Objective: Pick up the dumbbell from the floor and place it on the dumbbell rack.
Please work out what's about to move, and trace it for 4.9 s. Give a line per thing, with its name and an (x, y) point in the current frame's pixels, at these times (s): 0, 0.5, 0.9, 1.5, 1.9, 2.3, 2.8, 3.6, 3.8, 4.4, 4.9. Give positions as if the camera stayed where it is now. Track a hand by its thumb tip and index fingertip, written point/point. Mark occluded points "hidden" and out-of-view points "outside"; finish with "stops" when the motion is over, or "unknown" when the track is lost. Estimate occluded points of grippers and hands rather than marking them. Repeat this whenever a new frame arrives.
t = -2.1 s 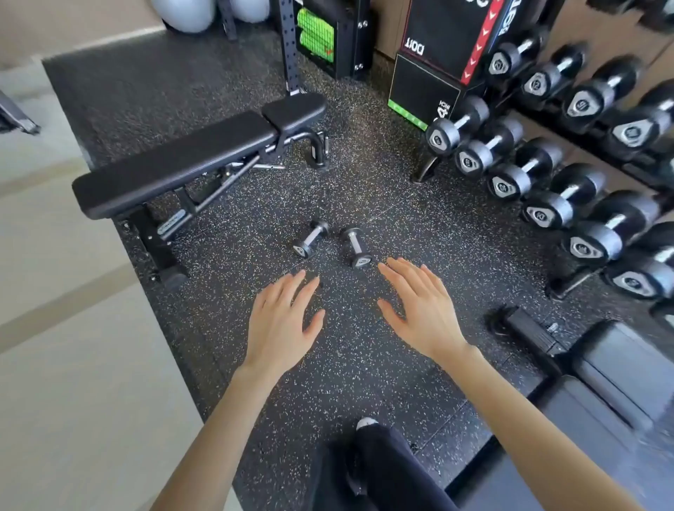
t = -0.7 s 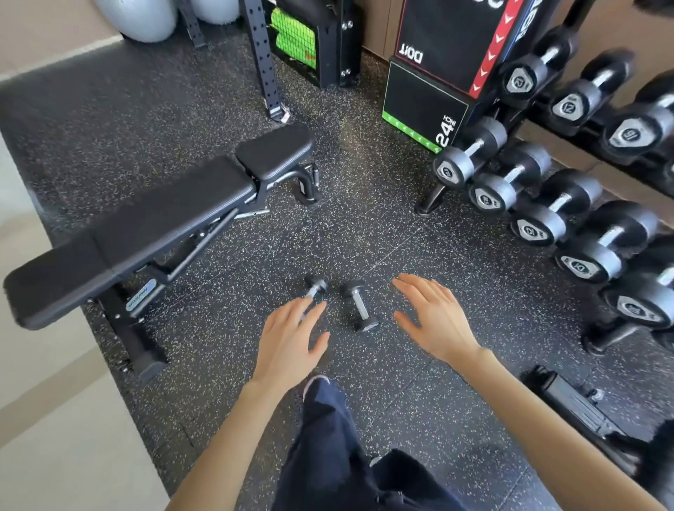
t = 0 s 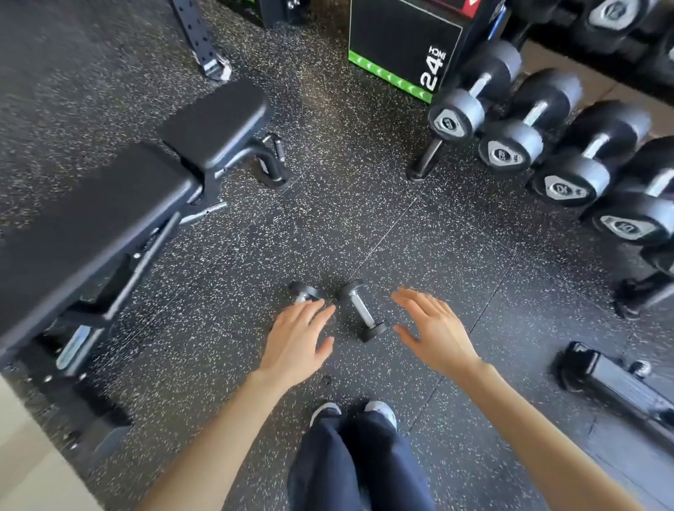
small black dumbbell with chrome handle: (362, 310) (362, 310) (362, 311) (357, 330) (358, 331) (359, 332) (362, 324) (366, 317) (368, 321) (404, 334) (500, 379)
left hand: (334, 335)/(332, 302) (344, 311)/(342, 289) (350, 303)/(347, 281) (341, 346)/(327, 322) (333, 344)/(325, 325) (333, 335)/(329, 322) (335, 328)/(333, 318) (338, 318)/(335, 309) (342, 324)/(336, 308) (357, 304)/(358, 297) (405, 296)/(416, 281)
right hand: (397, 326)/(395, 295) (373, 330)/(374, 315) (367, 336)/(371, 328) (371, 341)/(374, 342) (350, 334)/(352, 326) (342, 335)/(353, 329) (342, 325)/(353, 320) (345, 317)/(351, 310) (346, 321)/(352, 314) (368, 329)/(377, 318) (435, 365)/(451, 333)

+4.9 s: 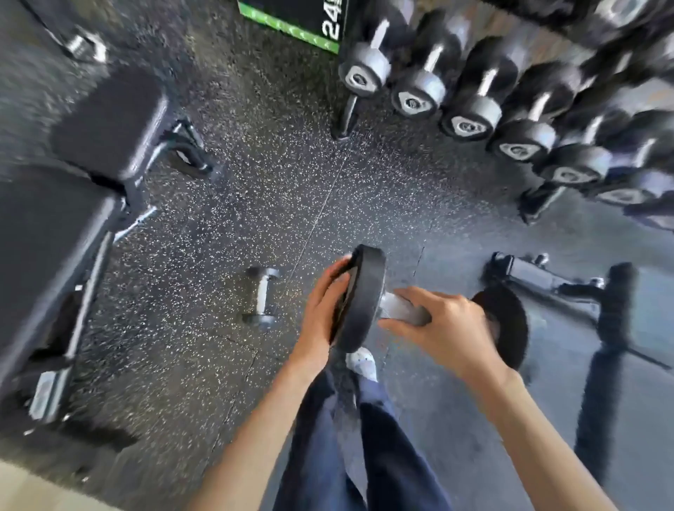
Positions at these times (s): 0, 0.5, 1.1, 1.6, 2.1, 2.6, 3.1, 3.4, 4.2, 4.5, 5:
small black dumbbell with chrome handle: (430, 315) (581, 436) outside outside outside outside outside outside outside outside outside
left hand: (351, 279)/(357, 264) (506, 350)/(497, 329) outside outside outside outside outside outside outside outside outside
right hand: (381, 325)/(390, 295) (505, 419)/(524, 384) outside outside outside outside outside outside outside outside outside

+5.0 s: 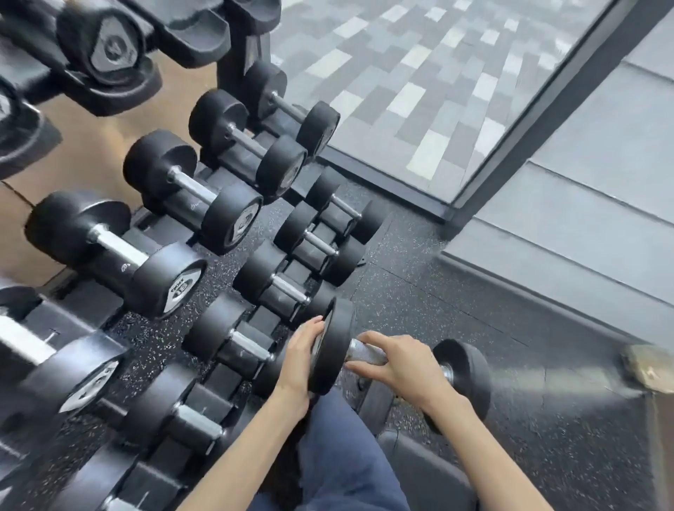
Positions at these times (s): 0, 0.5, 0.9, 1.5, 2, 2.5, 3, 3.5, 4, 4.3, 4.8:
small black dumbbell with chrome handle: (395, 363) (403, 233) (391, 211) (388, 139) (419, 100) (403, 57) (362, 23) outside outside outside outside
left hand: (326, 320)/(332, 327) (341, 209)/(352, 219) (330, 191)/(340, 199) (331, 136)/(356, 133) (372, 99)/(391, 99) (362, 59)/(376, 60) (329, 35)/(339, 33) outside outside outside outside
right hand: (343, 365)/(354, 340) (362, 234)/(368, 226) (350, 213)/(356, 203) (362, 155)/(357, 149) (403, 115)/(389, 112) (389, 68)/(377, 67) (357, 37)/(338, 39) outside outside outside outside

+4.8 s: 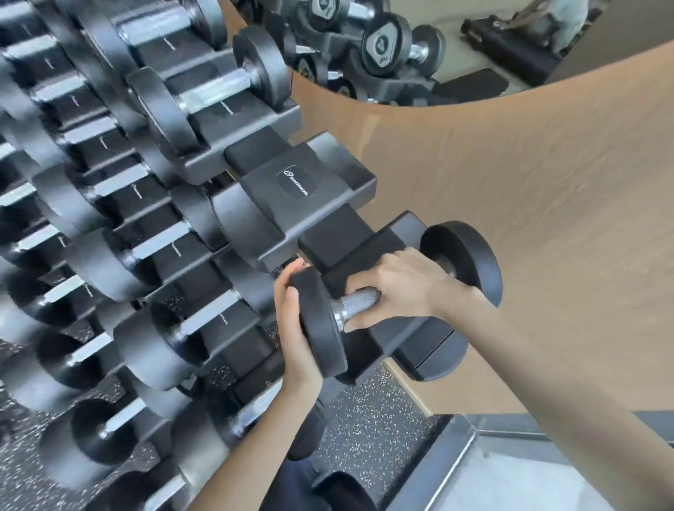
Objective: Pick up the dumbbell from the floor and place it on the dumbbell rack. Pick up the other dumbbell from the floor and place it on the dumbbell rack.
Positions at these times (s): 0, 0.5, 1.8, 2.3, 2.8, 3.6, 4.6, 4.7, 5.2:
small black dumbbell with chrome handle: (390, 291) (395, 271) (329, 383) hidden hidden hidden hidden hidden hidden
left hand: (299, 285)/(308, 262) (320, 286)/(322, 271) outside outside outside outside outside outside outside
right hand: (344, 327)/(353, 294) (361, 317)/(364, 286) outside outside outside outside outside outside outside

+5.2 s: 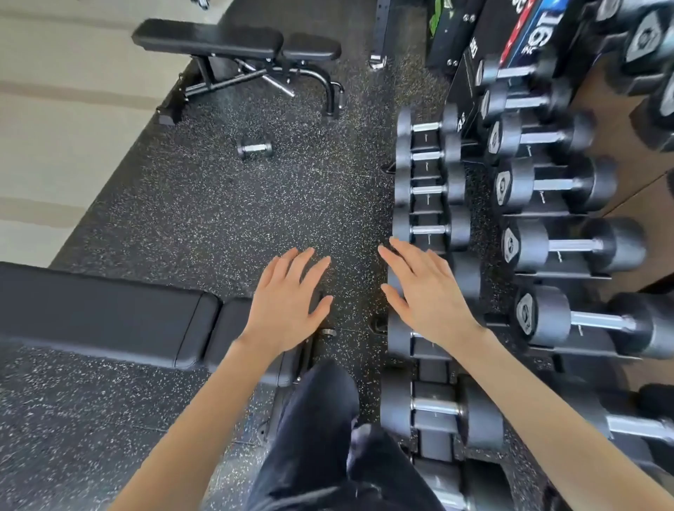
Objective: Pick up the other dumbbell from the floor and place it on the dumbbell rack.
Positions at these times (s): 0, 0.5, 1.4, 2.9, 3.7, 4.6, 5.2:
left hand: (325, 298)/(321, 261) (340, 221)/(336, 193) (307, 123)/(301, 104) (216, 29)/(212, 19) (208, 36)/(207, 30) (241, 147)/(234, 142) (243, 147)/(238, 144)
right hand: (388, 287)/(388, 251) (393, 215)/(391, 186) (345, 116)/(341, 96) (247, 10)/(243, 0) (237, 24)/(234, 18) (249, 145)/(247, 141) (248, 150)/(249, 149)

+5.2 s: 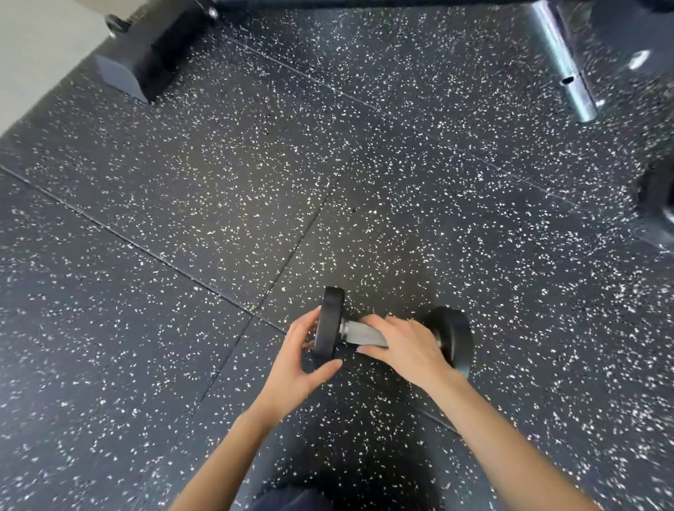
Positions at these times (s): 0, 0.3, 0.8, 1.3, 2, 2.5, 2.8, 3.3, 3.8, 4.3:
small black dumbbell with chrome handle: (388, 336) (393, 360) (464, 416) hidden hidden hidden hidden hidden hidden hidden
left hand: (343, 358)/(324, 310) (350, 377)/(330, 318) (367, 381)/(344, 306) unknown
right hand: (355, 343)/(360, 317) (353, 370)/(369, 353) (379, 434)/(406, 388) unknown

